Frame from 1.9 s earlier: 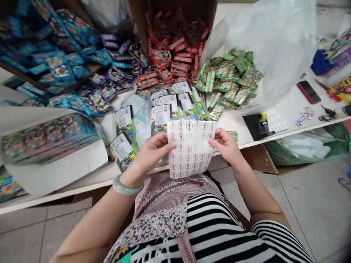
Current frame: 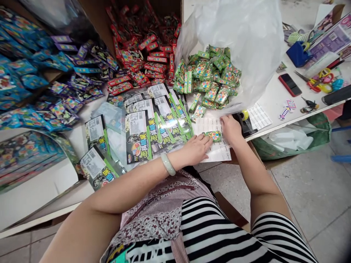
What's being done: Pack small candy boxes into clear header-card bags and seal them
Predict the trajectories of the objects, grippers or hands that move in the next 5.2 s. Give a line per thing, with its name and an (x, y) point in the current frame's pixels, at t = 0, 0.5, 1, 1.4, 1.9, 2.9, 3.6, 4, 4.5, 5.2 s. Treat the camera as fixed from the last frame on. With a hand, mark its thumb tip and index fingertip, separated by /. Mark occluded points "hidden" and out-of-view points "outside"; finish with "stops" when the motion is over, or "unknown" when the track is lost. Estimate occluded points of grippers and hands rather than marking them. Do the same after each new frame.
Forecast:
white sticker sheet: (214, 140) (212, 141) (209, 148) stops
clear bag with black-green card: (99, 169) (99, 169) (98, 180) (94, 182) (76, 235) (107, 212) (97, 187) (122, 157) (119, 165) (106, 168)
green candy box: hidden hidden hidden hidden hidden hidden (189, 105) (193, 94) (160, 119) (166, 127)
left hand: (205, 156)/(210, 142) (211, 154)/(214, 145) (88, 164)/(83, 149) (88, 172)/(79, 161) (64, 202)/(69, 198) (98, 187)/(85, 184) (58, 174)/(48, 169) (96, 162)/(86, 157) (115, 172)/(99, 155) (122, 180)/(110, 147)
right hand: (222, 121)/(220, 119) (161, 140)/(159, 142) (136, 189)/(142, 188) (80, 233)/(96, 223) (59, 214)/(80, 201) (91, 180)/(97, 179) (186, 103)/(179, 98) (194, 97)/(192, 95) (164, 118)/(160, 111) (171, 139)/(154, 117)

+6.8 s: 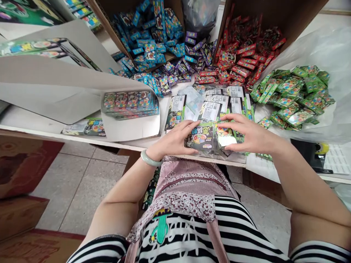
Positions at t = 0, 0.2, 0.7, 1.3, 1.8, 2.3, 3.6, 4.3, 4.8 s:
clear bag with black-green card: (196, 136) (195, 135) (194, 136) (200, 138) (197, 130) (186, 128) (189, 129) (199, 131) (181, 126)
green candy box: (227, 134) (223, 131) (220, 143) (220, 138) (218, 127) hidden hidden hidden hidden
red candy box: hidden hidden hidden hidden hidden (244, 65) (231, 120) (212, 128) hidden
left hand: (197, 152)/(202, 121) (197, 151)/(200, 120) (196, 151)/(199, 120) (200, 155)/(203, 123) (198, 145)/(198, 115) (188, 141)/(185, 111) (193, 143)/(189, 116) (200, 146)/(198, 117) (187, 148)/(177, 110)
right hand: (225, 145)/(215, 127) (222, 143)/(215, 125) (220, 153)/(213, 136) (215, 151)/(210, 127) (220, 122)/(216, 117) (242, 69)/(246, 71) (228, 131)/(223, 109) (213, 134)/(208, 122) (183, 77)/(184, 74)

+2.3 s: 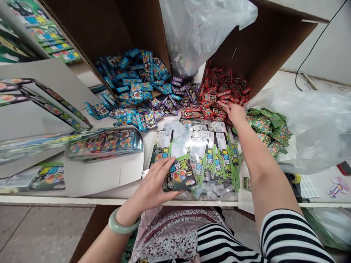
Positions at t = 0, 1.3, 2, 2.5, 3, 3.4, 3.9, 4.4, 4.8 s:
clear bag with black-green card: (177, 175) (180, 174) (190, 177) (171, 177) (166, 173) (173, 175) (173, 176) (171, 175) (183, 174)
red candy box: (224, 105) (222, 166) (204, 176) hidden hidden hidden hidden hidden hidden
purple candy box: hidden hidden hidden (172, 111) (183, 121) (216, 153) (216, 149) (222, 156) (222, 166)
left hand: (178, 188)/(175, 158) (184, 189)/(179, 161) (192, 193)/(189, 162) (178, 204)/(167, 159) (169, 198)/(159, 158) (179, 195)/(171, 161) (181, 195)/(172, 162) (177, 194)/(169, 162) (185, 191)/(181, 161)
right hand: (223, 109)/(226, 109) (220, 177)/(214, 156) (206, 184)/(200, 169) (171, 115)/(171, 111) (188, 119)/(190, 116) (220, 149)/(219, 144) (223, 149)/(222, 140) (219, 166)/(216, 151) (226, 177)/(216, 159)

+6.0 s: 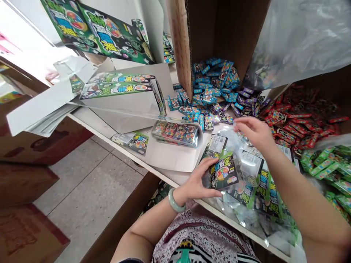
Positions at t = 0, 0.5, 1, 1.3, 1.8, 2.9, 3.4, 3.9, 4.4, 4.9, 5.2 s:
clear bag with black-green card: (222, 172) (211, 168) (243, 185) (245, 196) (249, 202) (245, 201) (243, 202) (244, 237) (251, 249) (252, 248) (256, 249)
blue candy box: (211, 97) (214, 97) (321, 209) (305, 231) (300, 226) (280, 211) (273, 213) (261, 219) (272, 237) (273, 237) (266, 225)
left hand: (221, 201)/(219, 160) (208, 197)/(210, 159) (241, 205)/(242, 171) (242, 214)/(246, 180) (245, 227)/(248, 187) (239, 222)/(242, 183) (245, 226)/(235, 183) (240, 221)/(239, 196) (251, 220)/(248, 207) (254, 218)/(244, 217) (244, 216)/(248, 215)
right hand: (234, 125)/(231, 123) (212, 100)/(215, 103) (303, 205)/(316, 176) (296, 219)/(287, 191) (289, 212)/(288, 195) (269, 209)/(263, 184) (258, 221)/(259, 193) (263, 224)/(262, 209) (266, 228)/(267, 225) (263, 222)/(262, 222) (264, 218)/(264, 217)

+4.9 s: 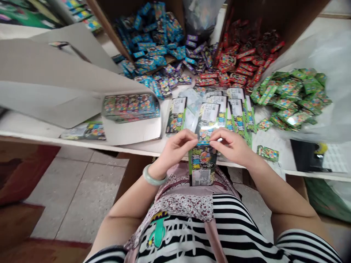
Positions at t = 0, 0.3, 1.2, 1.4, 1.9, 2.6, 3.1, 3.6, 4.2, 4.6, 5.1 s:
clear bag with black-green card: (202, 162) (202, 163) (195, 157) (197, 157) (196, 157) (207, 162) (204, 159) (205, 161) (131, 106) (123, 105) (123, 103)
left hand: (197, 141)/(194, 146) (196, 146)/(197, 143) (192, 137)/(189, 132) (195, 138)/(193, 134) (195, 137)/(193, 132) (204, 140)/(204, 140) (205, 137)/(202, 138) (207, 152)/(203, 138) (125, 113)/(131, 102) (146, 117)/(139, 101) (188, 135)/(184, 125)
right hand: (209, 143)/(209, 144) (209, 140)/(211, 141) (287, 142)/(281, 138) (278, 139)/(275, 135) (276, 143)/(275, 142) (214, 136)/(216, 137) (206, 135)/(209, 135) (201, 142)/(207, 140) (194, 148)/(196, 146) (206, 113)/(204, 113) (174, 113)/(175, 101)

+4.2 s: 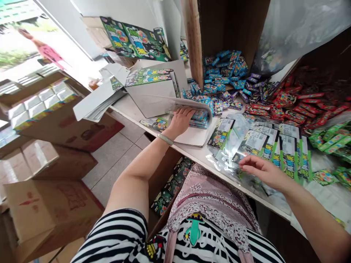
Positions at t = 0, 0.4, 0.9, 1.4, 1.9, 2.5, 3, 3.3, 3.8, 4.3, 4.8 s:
clear bag with black-green card: (221, 133) (221, 133) (220, 134) (225, 131) (244, 146) (250, 162) (248, 162) (245, 181) (238, 197) (237, 211) (235, 200)
left hand: (189, 119)/(194, 113) (202, 127)/(203, 114) (228, 154)/(226, 143) (225, 147)/(226, 135) (234, 139)/(239, 139) (231, 157)/(239, 149) (247, 157)/(244, 151) (241, 175)/(241, 165) (238, 183)/(240, 159) (238, 177)/(233, 175) (240, 171)/(232, 167)
right hand: (241, 168)/(239, 167) (255, 140)/(252, 140) (219, 130)/(223, 120) (230, 112)/(231, 112) (261, 136)/(260, 131) (258, 169)/(248, 164) (260, 169)/(259, 166) (258, 185)/(256, 184) (261, 185)/(267, 170) (260, 188)/(265, 189) (251, 177)/(255, 177)

